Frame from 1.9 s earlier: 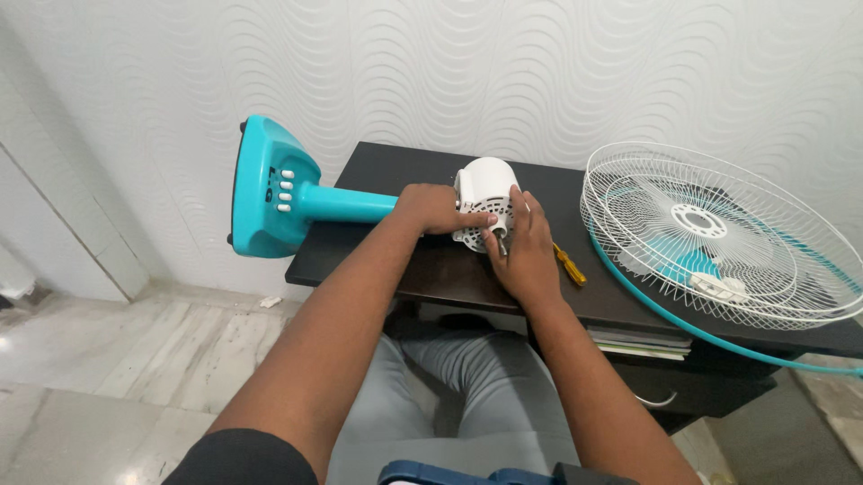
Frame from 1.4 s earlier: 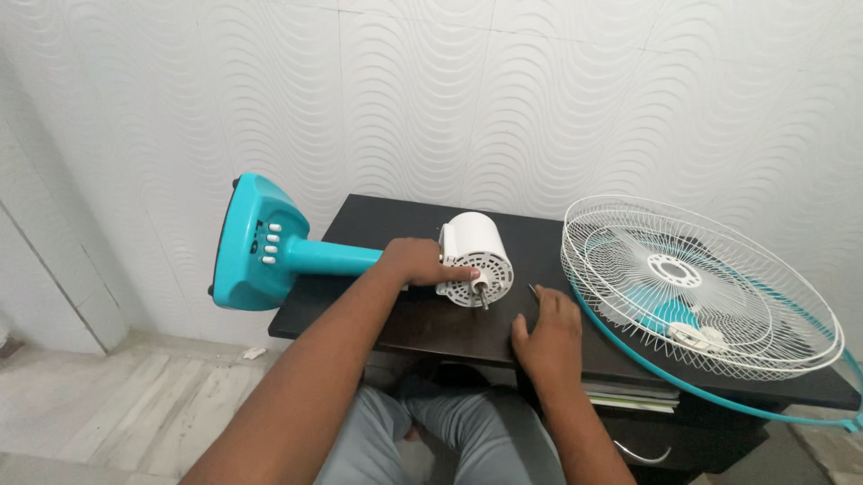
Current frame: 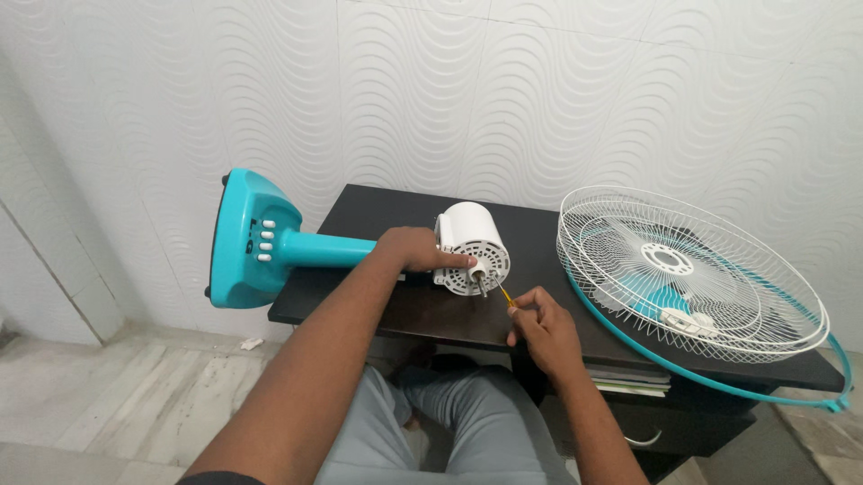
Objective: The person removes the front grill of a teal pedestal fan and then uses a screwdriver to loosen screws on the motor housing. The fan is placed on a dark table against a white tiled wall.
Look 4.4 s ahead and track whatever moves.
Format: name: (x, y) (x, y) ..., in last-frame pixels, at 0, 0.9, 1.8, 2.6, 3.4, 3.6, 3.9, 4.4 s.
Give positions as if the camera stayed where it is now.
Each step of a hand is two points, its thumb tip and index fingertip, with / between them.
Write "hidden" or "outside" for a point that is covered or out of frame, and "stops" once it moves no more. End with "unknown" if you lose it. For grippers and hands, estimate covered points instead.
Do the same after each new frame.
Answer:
right hand: (516, 311)/(517, 314) (516, 302)/(505, 304) (513, 302)/(503, 307) (499, 296)/(506, 284) (504, 300)/(516, 299) (514, 291)/(515, 298) (510, 295)/(516, 287) (517, 295)/(520, 294)

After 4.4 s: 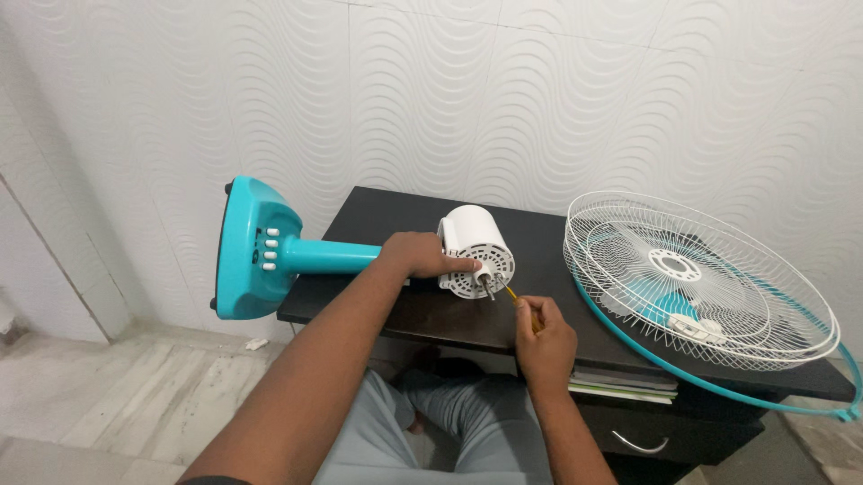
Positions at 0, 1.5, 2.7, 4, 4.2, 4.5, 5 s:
yellow-handled screwdriver: (520, 303) (513, 305) (516, 318) (522, 309) (529, 296) (508, 275) (504, 281)
right hand: (522, 302)/(525, 301) (520, 307)/(518, 308) (509, 313)/(518, 305) (516, 312)/(524, 308) (522, 305)/(535, 304) (489, 278)/(502, 265) (494, 281)/(502, 275)

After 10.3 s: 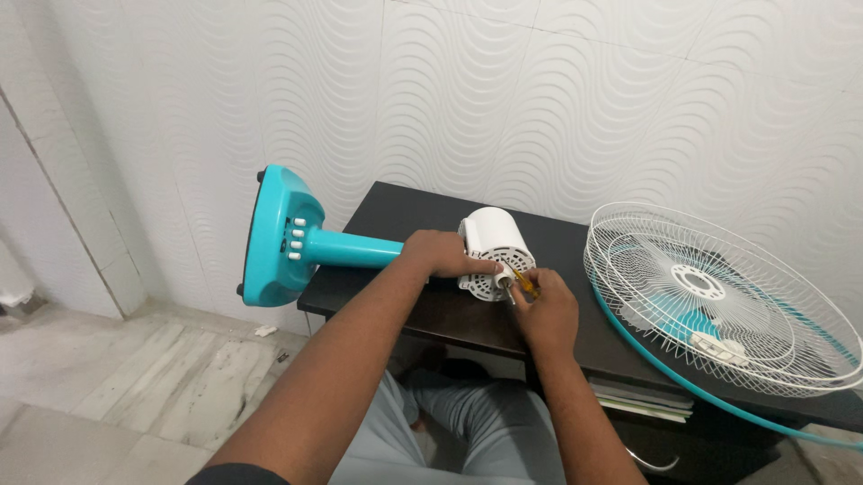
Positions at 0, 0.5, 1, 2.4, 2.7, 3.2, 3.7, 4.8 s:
yellow-handled screwdriver: (525, 283) (521, 281) (517, 281) (632, 345) (642, 349) (583, 308) (542, 302) (538, 297)
right hand: (514, 283)/(527, 277) (512, 286)/(528, 280) (512, 287)/(527, 279) (612, 346)/(622, 341) (624, 343)/(635, 345) (573, 315)/(573, 308) (535, 297)/(542, 294) (529, 289)/(537, 290)

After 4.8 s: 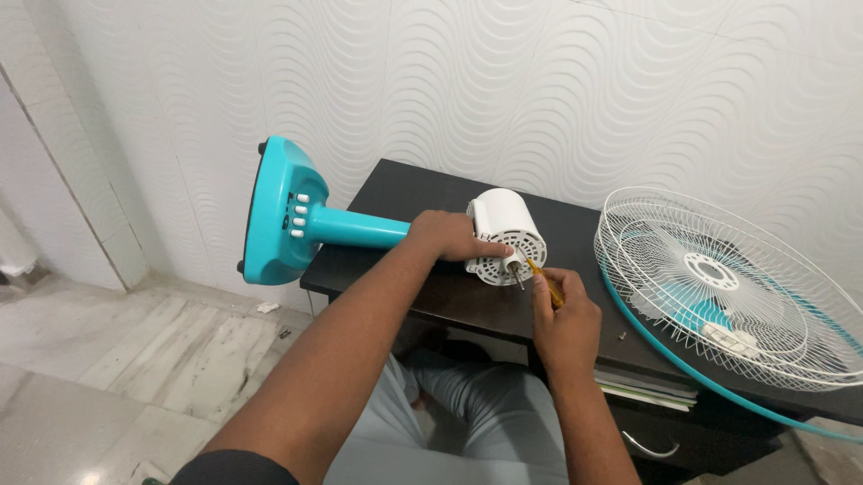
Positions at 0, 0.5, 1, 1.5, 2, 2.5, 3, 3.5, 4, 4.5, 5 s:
yellow-handled screwdriver: (547, 284) (547, 285) (535, 272) (538, 270) (535, 270) (532, 262) (547, 275) (545, 270) (536, 269) (531, 260) (531, 268)
right hand: (538, 275)/(546, 277) (536, 276)/(544, 278) (544, 267)/(533, 292) (531, 265)/(538, 266) (528, 262)/(534, 259) (539, 255)/(543, 273) (538, 260)/(550, 263) (566, 273)/(540, 269) (542, 264)/(525, 282) (543, 251)/(542, 271) (524, 265)/(532, 254)

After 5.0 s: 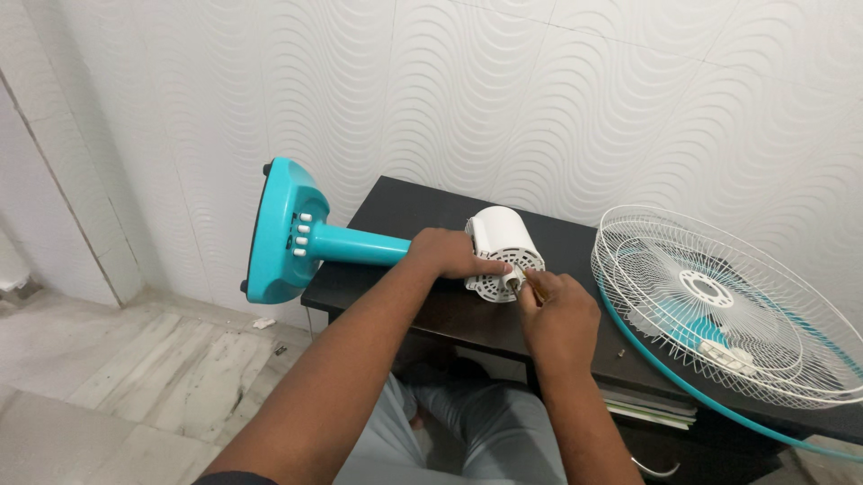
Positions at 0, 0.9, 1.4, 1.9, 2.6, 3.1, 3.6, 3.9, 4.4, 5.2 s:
yellow-handled screwdriver: (530, 284) (545, 292) (543, 285) (546, 293) (538, 285) (548, 293) (547, 289) (549, 294) (535, 292) (542, 295)
right hand: (523, 282)/(531, 271) (535, 277)/(542, 281) (537, 278)/(539, 295) (531, 287)/(545, 274) (540, 284)/(547, 295) (541, 285)/(546, 291) (539, 289)/(562, 267) (546, 289)/(550, 293) (543, 291)/(533, 307) (529, 287)/(542, 280)

